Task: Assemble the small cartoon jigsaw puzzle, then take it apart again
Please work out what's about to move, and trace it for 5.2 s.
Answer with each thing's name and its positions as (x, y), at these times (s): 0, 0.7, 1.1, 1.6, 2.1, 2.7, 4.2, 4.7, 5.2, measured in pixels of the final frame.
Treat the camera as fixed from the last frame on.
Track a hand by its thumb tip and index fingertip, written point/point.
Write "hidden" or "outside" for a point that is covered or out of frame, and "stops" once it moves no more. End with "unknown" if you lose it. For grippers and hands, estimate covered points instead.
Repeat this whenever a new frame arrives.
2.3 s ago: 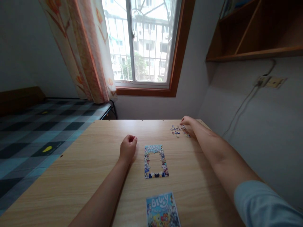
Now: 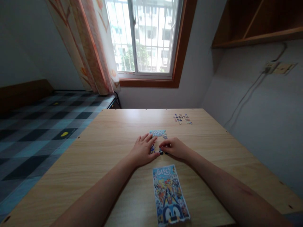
navy and white puzzle piece: hidden hidden hidden hidden hidden hidden (176, 111) (174, 113) (171, 115)
left hand: (159, 154)/(157, 138) (159, 154)/(157, 138) (158, 153)/(158, 139) (158, 154)/(162, 151) (157, 152)/(162, 151) (158, 149)/(161, 145) (140, 134)/(142, 133) stops
right hand: (162, 149)/(159, 149) (162, 150)/(159, 150) (166, 140)/(163, 140) (171, 138)/(167, 137) (180, 131)/(177, 130) (180, 130)/(177, 130) (177, 113)/(176, 112) unknown

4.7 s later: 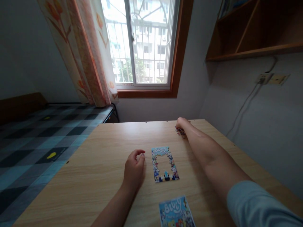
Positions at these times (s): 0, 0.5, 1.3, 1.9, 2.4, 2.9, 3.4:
navy and white puzzle piece: (176, 125) (174, 128) (174, 169) (174, 170) (174, 173) stops
left hand: (143, 155)/(144, 153) (143, 155)/(145, 154) (153, 161)/(156, 160) (169, 170)/(170, 169) (169, 170)/(168, 171) (167, 173)/(169, 172) (167, 174)/(168, 176)

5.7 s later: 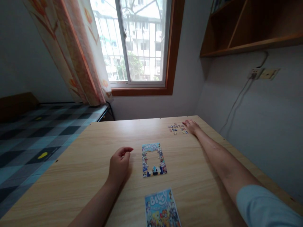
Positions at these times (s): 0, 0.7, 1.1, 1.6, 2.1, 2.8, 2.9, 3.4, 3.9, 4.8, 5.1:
dark blue puzzle piece: hidden (189, 125) (191, 130) (190, 138) (154, 153) (152, 168) (152, 169) (150, 168) (149, 168) hidden hidden
left hand: (129, 153)/(132, 151) (128, 153)/(132, 151) (129, 153)/(133, 150) (131, 153)/(136, 151) (139, 159)/(144, 156) (146, 163)/(148, 160) (145, 164)/(149, 161) (143, 168)/(150, 164) (144, 168)/(150, 164) (149, 170)/(151, 171) (149, 170)/(151, 172)

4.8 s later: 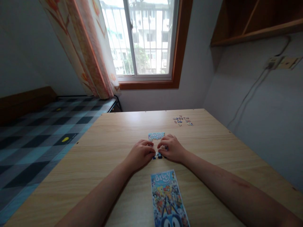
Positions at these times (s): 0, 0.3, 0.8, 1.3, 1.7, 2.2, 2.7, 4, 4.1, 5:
blue patterned puzzle piece: hidden hidden (192, 123) (192, 123) (192, 123) (192, 123) (192, 123) (197, 128) (197, 129) (157, 148)
left hand: (154, 154)/(156, 155) (154, 154)/(155, 156) (154, 153)/(157, 154) (155, 153)/(157, 155) (154, 151)/(156, 153) (153, 150)/(154, 141) (151, 148)/(150, 139) (151, 149)/(150, 140) (151, 149)/(150, 140) (155, 156)/(153, 142)
right hand: (160, 150)/(158, 150) (160, 151)/(159, 151) (163, 137)/(164, 144) (161, 139)/(162, 145) (161, 138)/(162, 144) (161, 138)/(162, 145) (162, 137)/(163, 142) (197, 129)/(197, 130) (198, 130)/(197, 130) (159, 149)/(156, 150)

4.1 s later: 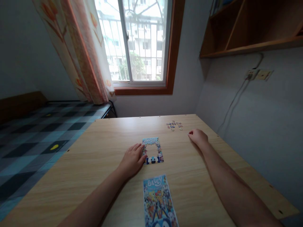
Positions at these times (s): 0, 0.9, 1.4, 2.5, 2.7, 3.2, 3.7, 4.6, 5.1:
blue patterned puzzle piece: (189, 134) (151, 154) (150, 155) hidden hidden (148, 154) stops
blue and black puzzle piece: (173, 127) (173, 127) (173, 127) (173, 127) (173, 127) (175, 128) (178, 132) (175, 132) (166, 132)
left hand: (145, 155)/(144, 146) (149, 161)/(147, 147) (149, 162)/(147, 148) (148, 158)/(153, 156) (149, 158)/(153, 157) (145, 152)/(150, 151) (141, 149)/(146, 147) (141, 150)/(145, 147) (143, 151)/(148, 149)
right hand: (190, 135)/(189, 135) (152, 154)/(150, 155) (154, 155)/(151, 157) (184, 130)/(183, 127) (182, 132)/(180, 127) (175, 130)/(175, 126) (182, 127)/(179, 128) (177, 134)/(176, 134) (168, 135)/(165, 132)

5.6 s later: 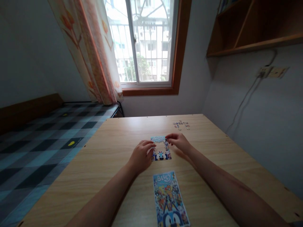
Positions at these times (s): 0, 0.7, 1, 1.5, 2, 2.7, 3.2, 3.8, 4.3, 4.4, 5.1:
blue and black puzzle piece: (167, 138) (166, 145) (165, 147) (160, 151) (160, 150) (157, 152) (158, 153) (159, 152) stops
left hand: (152, 149)/(157, 147) (156, 154)/(160, 154) (155, 152)/(159, 151) (156, 151)/(158, 149) (159, 153)/(159, 154) (155, 153)/(156, 152) (155, 154)/(157, 153) (155, 153)/(158, 152) (156, 153)/(157, 153) stops
right hand: (167, 141)/(165, 139) (166, 146)/(165, 144) (164, 149)/(165, 145) (161, 154)/(161, 146) (161, 149)/(160, 141) (161, 146)/(159, 142) (162, 149)/(160, 150) (162, 153)/(160, 156) (163, 153)/(161, 156) (163, 153)/(161, 156) (165, 144)/(162, 145)

